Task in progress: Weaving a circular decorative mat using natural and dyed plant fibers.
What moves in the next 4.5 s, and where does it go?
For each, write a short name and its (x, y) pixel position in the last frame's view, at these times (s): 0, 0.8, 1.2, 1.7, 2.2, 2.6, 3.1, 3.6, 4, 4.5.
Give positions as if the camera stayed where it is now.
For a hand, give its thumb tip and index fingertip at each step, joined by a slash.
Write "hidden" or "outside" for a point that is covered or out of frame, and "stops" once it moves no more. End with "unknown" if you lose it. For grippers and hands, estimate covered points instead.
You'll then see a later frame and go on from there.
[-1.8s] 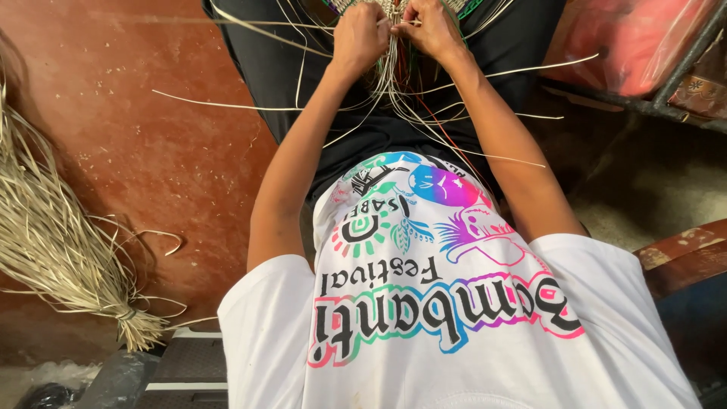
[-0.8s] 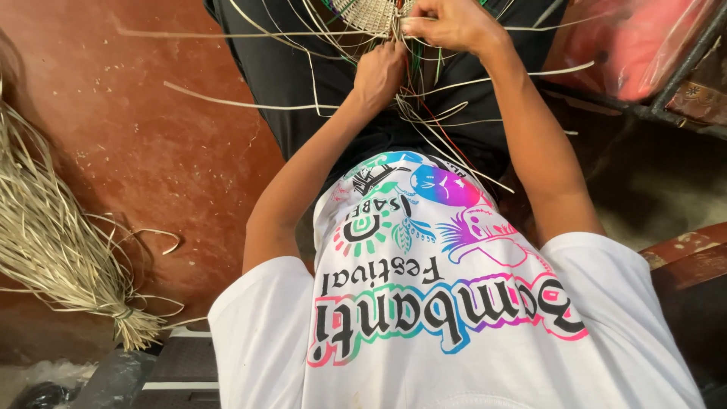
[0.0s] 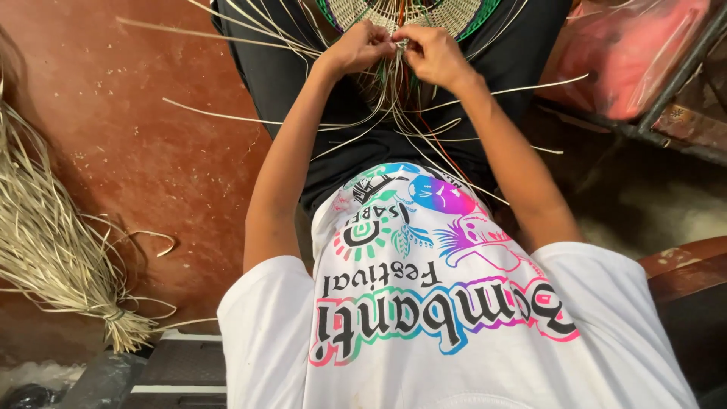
left hand: (392, 50)/(390, 57) (369, 53)/(371, 56) (364, 50)/(366, 52) (370, 56)/(369, 55) (374, 55)/(372, 52) (373, 53)/(371, 51) (359, 53)/(360, 53) (350, 54)/(350, 53) (378, 40)/(371, 50) (400, 58)/(406, 55)
right hand: (415, 48)/(395, 35) (403, 78)/(409, 80) (676, 3)/outside (403, 72)/(414, 68) (399, 59)/(401, 59) (398, 52)/(403, 55) (409, 47)/(409, 54) (418, 48)/(417, 60) (415, 52)/(423, 60) (415, 30)/(416, 36)

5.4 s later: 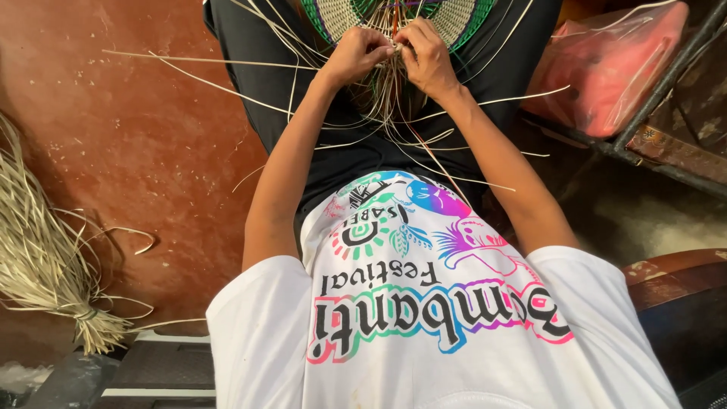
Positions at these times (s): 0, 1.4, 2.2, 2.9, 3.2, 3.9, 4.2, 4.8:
round woven fiber mat with green band: (396, 11) (401, 11) (395, 24) (392, 27) (393, 28) (397, 26) stops
left hand: (391, 53)/(389, 54) (396, 50)/(396, 47) (361, 29)/(349, 32) (392, 76)/(374, 63) (385, 71)/(384, 70) (386, 103)/(379, 107) (387, 101)/(381, 105) (376, 74)/(374, 77)
right hand: (405, 48)/(400, 44) (406, 57)/(407, 68) (426, 59)/(435, 72) (402, 98)/(403, 95) (410, 60)/(412, 54) (408, 55)/(397, 50) (407, 58)/(403, 66) (395, 59)/(402, 61)

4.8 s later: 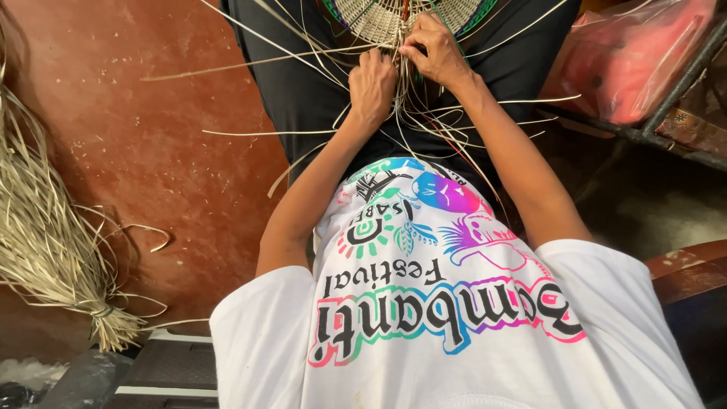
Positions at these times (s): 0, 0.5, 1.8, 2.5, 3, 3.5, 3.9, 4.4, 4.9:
left hand: (383, 66)/(380, 68) (384, 37)/(382, 29) (394, 57)/(398, 49) (406, 62)/(399, 63) (397, 56)/(386, 50) (386, 44)/(378, 47) (383, 45)/(374, 52) (393, 58)/(403, 61) (399, 38)/(391, 58)
right hand: (401, 50)/(409, 52) (388, 56)/(409, 53) (394, 40)/(370, 36) (399, 56)/(402, 44) (432, 40)/(420, 41) (465, 23)/(444, 31) (468, 29)/(450, 39) (458, 18)/(452, 36) (403, 45)/(406, 46)

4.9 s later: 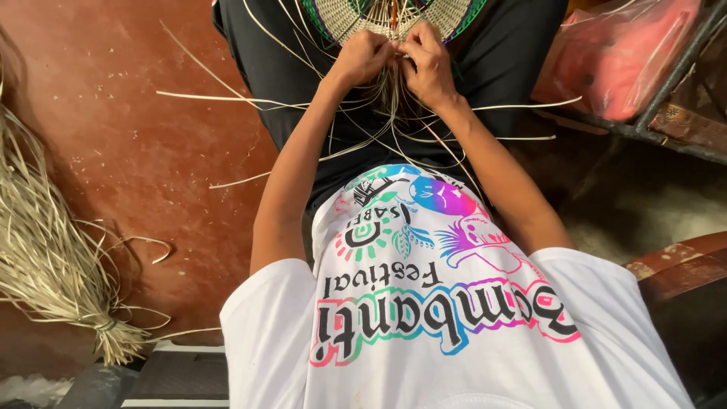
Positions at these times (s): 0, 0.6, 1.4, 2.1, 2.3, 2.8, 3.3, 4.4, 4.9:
round woven fiber mat with green band: (393, 14) (393, 13) (394, 10) (395, 18) (396, 22) (400, 22) (414, 21) (406, 14) (405, 17)
left hand: (393, 44)/(386, 64) (391, 55)/(392, 55) (392, 56)/(392, 58) (374, 34)/(370, 31) (382, 32)/(355, 49) (398, 95)/(394, 101) (396, 49)/(380, 58) (383, 53)/(381, 49) (383, 57)/(383, 53)
right hand: (397, 51)/(400, 53) (397, 49)/(392, 26) (405, 67)/(409, 72) (432, 75)/(426, 73) (412, 86)/(415, 91) (392, 65)/(411, 81) (394, 81)/(406, 88) unknown

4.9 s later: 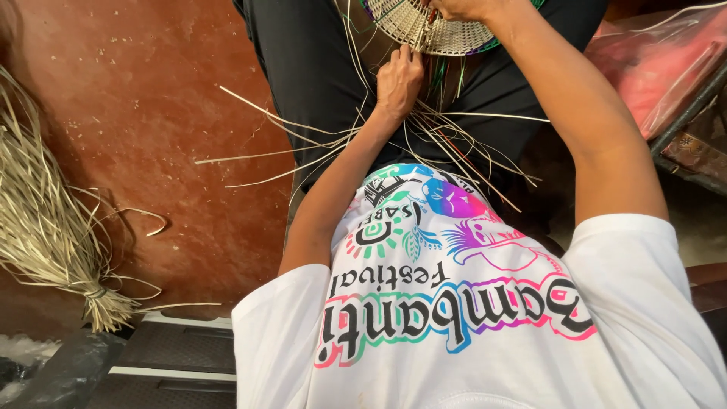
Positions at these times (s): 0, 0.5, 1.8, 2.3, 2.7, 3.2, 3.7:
round woven fiber mat with green band: (434, 19) (438, 24) outside outside outside outside outside
left hand: (407, 59)/(407, 55) (405, 64)/(407, 62) outside outside (430, 35)/(439, 44) (404, 62)/(421, 54) (403, 75)/(404, 88)

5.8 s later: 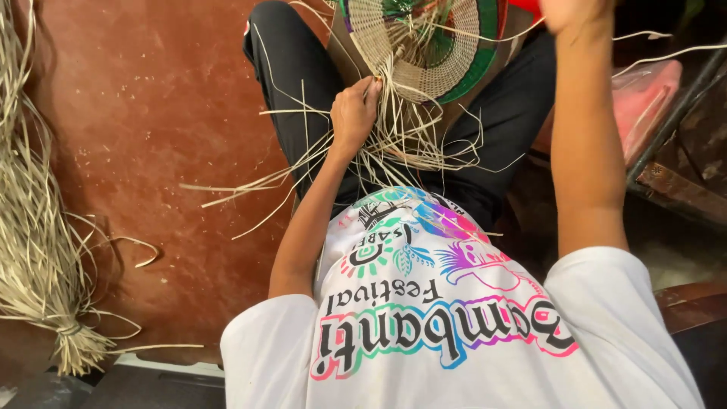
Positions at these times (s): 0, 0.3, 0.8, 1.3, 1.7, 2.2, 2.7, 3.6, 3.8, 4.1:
round woven fiber mat with green band: (423, 32) (431, 42) (428, 52) (425, 51) (426, 51) (427, 52) (428, 55) (434, 58) (435, 59) (447, 50)
left hand: (379, 85)/(372, 91) (381, 81)/(375, 72) (384, 88)/(378, 76) (384, 86)/(379, 72) (384, 87)/(379, 77) (385, 87)/(381, 79) (386, 88)/(380, 79) (395, 87)/(385, 86) (394, 89)/(384, 89) (391, 95)/(383, 93)

